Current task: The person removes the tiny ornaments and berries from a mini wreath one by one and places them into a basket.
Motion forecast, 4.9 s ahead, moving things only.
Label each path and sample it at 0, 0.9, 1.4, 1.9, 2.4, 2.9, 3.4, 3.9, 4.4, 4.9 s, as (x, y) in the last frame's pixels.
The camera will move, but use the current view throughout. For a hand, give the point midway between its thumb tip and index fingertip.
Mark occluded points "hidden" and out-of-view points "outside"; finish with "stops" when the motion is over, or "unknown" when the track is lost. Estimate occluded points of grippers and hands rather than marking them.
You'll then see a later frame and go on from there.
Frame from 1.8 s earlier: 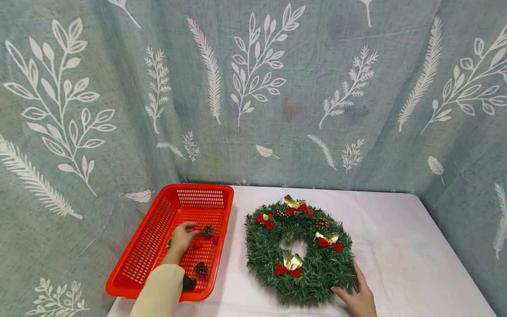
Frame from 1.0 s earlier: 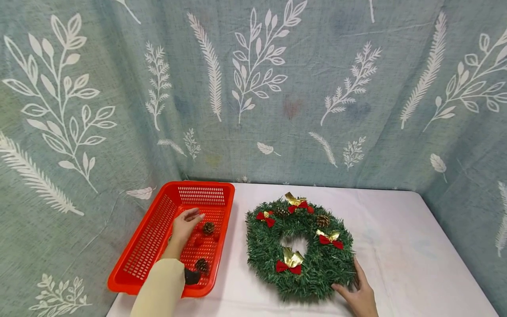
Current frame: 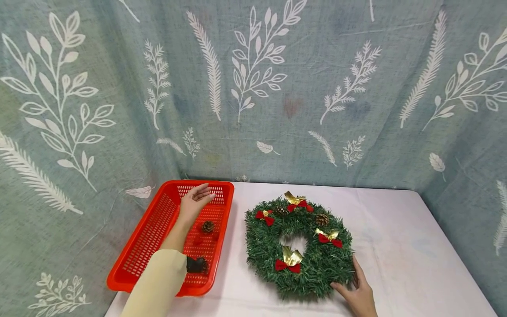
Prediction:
left hand: (203, 189) (235, 181) (246, 185) (257, 198) (262, 207) (260, 210) (259, 212) (259, 209) (257, 206) (259, 201)

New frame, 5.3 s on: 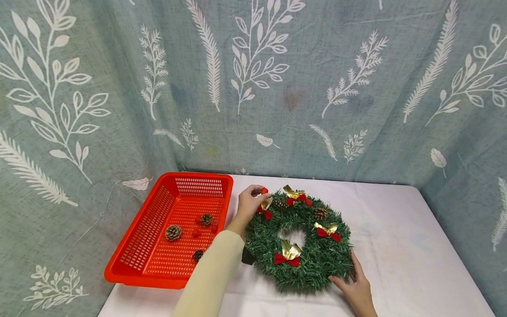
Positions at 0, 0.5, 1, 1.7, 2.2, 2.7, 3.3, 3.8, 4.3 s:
small red berry: (265, 191) (251, 183) (233, 175) (206, 177) (189, 191) (183, 208) (184, 218) (185, 227) (185, 227)
left hand: (258, 191) (246, 185) (227, 175) (200, 176) (183, 192) (176, 208) (176, 217) (172, 209) (177, 198)

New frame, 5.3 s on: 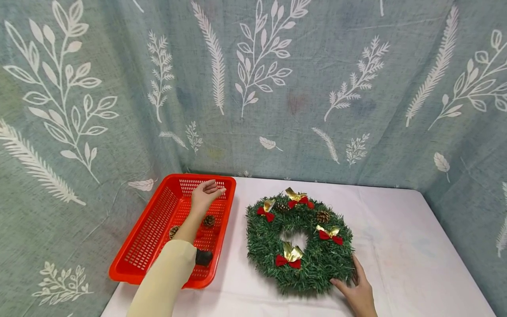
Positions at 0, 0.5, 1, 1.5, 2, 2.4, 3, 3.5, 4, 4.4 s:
dark pine cone: (281, 207) (281, 207) (281, 207) (281, 207) (281, 207) (279, 209) (277, 210) (279, 202) (273, 191) (262, 186)
left hand: (211, 184) (221, 176) (247, 180) (268, 189) (274, 205) (275, 210) (274, 209) (274, 202) (268, 190) (256, 185)

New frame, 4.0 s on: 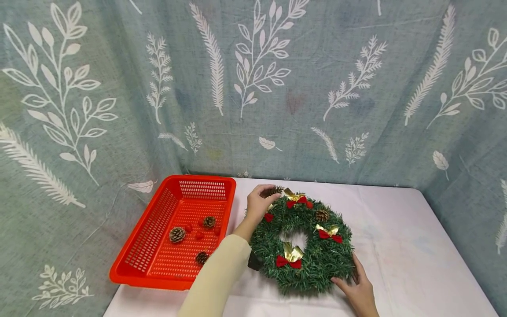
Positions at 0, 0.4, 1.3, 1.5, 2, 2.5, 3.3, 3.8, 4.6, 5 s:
dark pine cone: (273, 191) (262, 186) (236, 194) (229, 201) (211, 221) (191, 236) (177, 252) stops
left hand: (268, 190) (256, 185) (230, 193) (223, 200) (206, 221) (185, 236) (170, 254) (173, 241) (181, 230) (193, 226)

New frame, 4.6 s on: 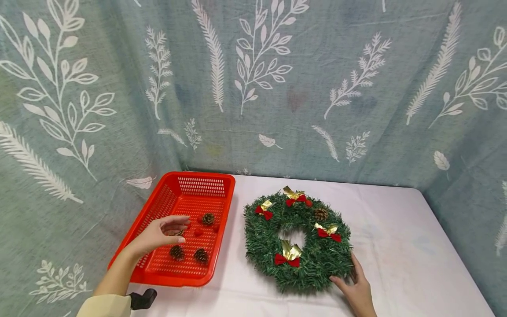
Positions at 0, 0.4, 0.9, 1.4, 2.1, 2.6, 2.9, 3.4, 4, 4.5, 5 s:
left hand: (179, 227) (192, 223) (216, 220) (238, 211) (271, 206) (293, 199) (301, 200) (310, 208) (321, 212) (317, 215) (315, 218)

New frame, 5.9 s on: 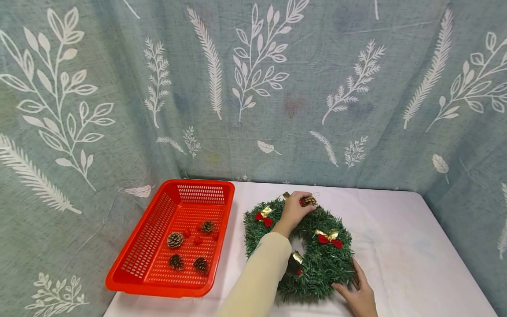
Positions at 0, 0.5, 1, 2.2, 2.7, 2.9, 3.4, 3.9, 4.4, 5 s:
golden brown pine cone: (309, 202) (296, 195) (280, 192) (245, 184) (231, 182) (220, 184) (201, 193) (184, 212) (181, 220) hidden
left hand: (304, 200) (292, 193) (274, 191) (240, 183) (225, 181) (214, 182) (195, 193) (180, 208) (177, 219) (176, 213)

